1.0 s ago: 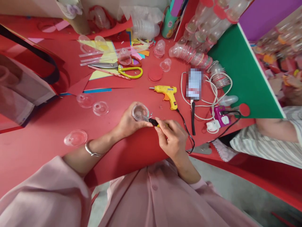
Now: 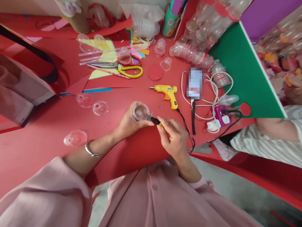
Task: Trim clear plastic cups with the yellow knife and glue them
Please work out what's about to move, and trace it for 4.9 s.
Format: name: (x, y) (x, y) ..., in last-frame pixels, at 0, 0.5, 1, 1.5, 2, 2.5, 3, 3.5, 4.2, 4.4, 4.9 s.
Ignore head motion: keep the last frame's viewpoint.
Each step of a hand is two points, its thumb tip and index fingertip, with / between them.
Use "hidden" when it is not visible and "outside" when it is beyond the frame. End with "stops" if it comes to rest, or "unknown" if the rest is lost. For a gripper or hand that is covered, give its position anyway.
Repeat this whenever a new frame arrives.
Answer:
yellow and black utility knife: (159, 123) (158, 123) (162, 120) (162, 117) (160, 118) (159, 118) (162, 116) (162, 118) (164, 116) stops
left hand: (156, 126)/(145, 110) (156, 125)/(144, 109) (148, 120)/(149, 110) (147, 118)/(149, 113) (148, 118)/(148, 114) (147, 118)/(148, 112) (147, 119)/(148, 112) (147, 119)/(148, 114) (147, 119)/(147, 114) (148, 119)/(149, 112) (148, 119)/(150, 113)
right hand: (160, 126)/(157, 118) (161, 126)/(155, 119) (153, 119)/(155, 108) (154, 117)/(154, 108) (152, 116)/(154, 106) (155, 116)/(156, 102) (157, 113)/(161, 101) (152, 117)/(155, 106) (157, 115)/(159, 102) (157, 114)/(160, 104) (152, 114)/(157, 105)

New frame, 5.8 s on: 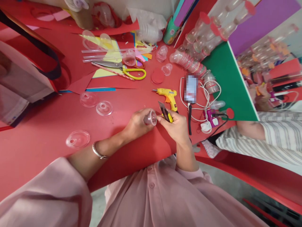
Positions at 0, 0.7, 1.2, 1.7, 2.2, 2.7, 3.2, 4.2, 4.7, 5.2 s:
yellow and black utility knife: (168, 116) (169, 116) (170, 116) (162, 115) (160, 112) stops
left hand: (152, 122)/(154, 117) (152, 124)/(154, 120) (151, 123)/(154, 119) (151, 123)/(154, 117) (153, 122)/(152, 121) (154, 127)/(155, 122) (152, 128)/(155, 123) (154, 128)/(156, 122) (152, 129)/(155, 124) (154, 127)/(157, 120)
right hand: (158, 117)/(158, 110) (159, 115)/(160, 111) (161, 117)/(160, 112) (162, 117)/(161, 108) (158, 119)/(153, 120) (160, 122)/(158, 126) (159, 120)/(156, 124) (157, 120)/(156, 124) (160, 121)/(159, 126) (164, 116)/(162, 121)

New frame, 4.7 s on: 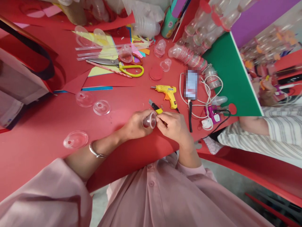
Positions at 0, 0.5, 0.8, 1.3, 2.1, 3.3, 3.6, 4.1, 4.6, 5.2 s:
small clear plastic cup: (150, 120) (151, 118) (150, 116) (148, 112) (147, 112) (147, 112) (149, 113) (149, 115) (147, 113) (145, 114)
left hand: (151, 127)/(154, 123) (153, 125)/(156, 118) (154, 121)/(155, 113) (155, 120)/(152, 109) (160, 120)/(151, 108) (158, 119)/(149, 106) (155, 120)/(153, 109) (156, 121)/(154, 111) (156, 118)/(153, 107) (153, 116)/(149, 110)
right hand: (159, 119)/(158, 124) (163, 114)/(161, 119) (161, 116)/(159, 118) (160, 118)/(156, 119) (163, 115)/(156, 116) (160, 115)/(158, 118) (154, 114)/(152, 113) (158, 114)/(153, 116) (156, 115)/(151, 113) (154, 116)/(151, 119)

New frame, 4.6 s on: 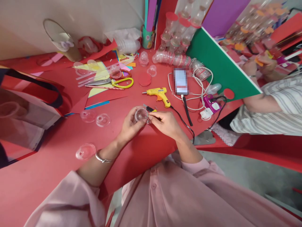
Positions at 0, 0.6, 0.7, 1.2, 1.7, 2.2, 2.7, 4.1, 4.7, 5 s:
small clear plastic cup: (141, 116) (139, 117) (140, 117) (141, 118) (135, 114) stops
yellow and black utility knife: (153, 111) (153, 111) (153, 111) (153, 111) (155, 113) (155, 113) (166, 112) (157, 119) stops
left hand: (148, 119)/(145, 110) (147, 118)/(142, 114) (147, 118)/(142, 113) (148, 118)/(141, 113) (142, 113)/(138, 112) (145, 116)/(139, 109) (146, 115)/(139, 110) (152, 119)/(138, 111) stops
right hand: (150, 117)/(146, 116) (148, 117)/(146, 121) (148, 117)/(145, 119) (148, 117)/(145, 120) (155, 114)/(152, 108) (157, 116)/(154, 108) (159, 114)/(157, 108) (159, 124)/(154, 115) stops

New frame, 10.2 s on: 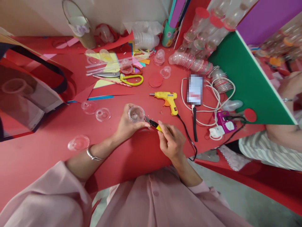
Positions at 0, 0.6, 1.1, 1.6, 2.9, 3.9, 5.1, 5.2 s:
small clear plastic cup: (136, 114) (139, 118) (141, 120) (143, 122) (135, 125) stops
yellow and black utility knife: (158, 127) (162, 130) (161, 133) (173, 135) (159, 136) stops
left hand: (152, 126)/(137, 111) (152, 132)/(141, 115) (154, 132)/(144, 117) (154, 133)/(143, 114) (153, 136)/(137, 115) (153, 133)/(138, 118) stops
right hand: (161, 132)/(158, 121) (165, 131)/(161, 125) (164, 138)/(161, 126) (172, 138)/(173, 126) (160, 141)/(160, 130) stops

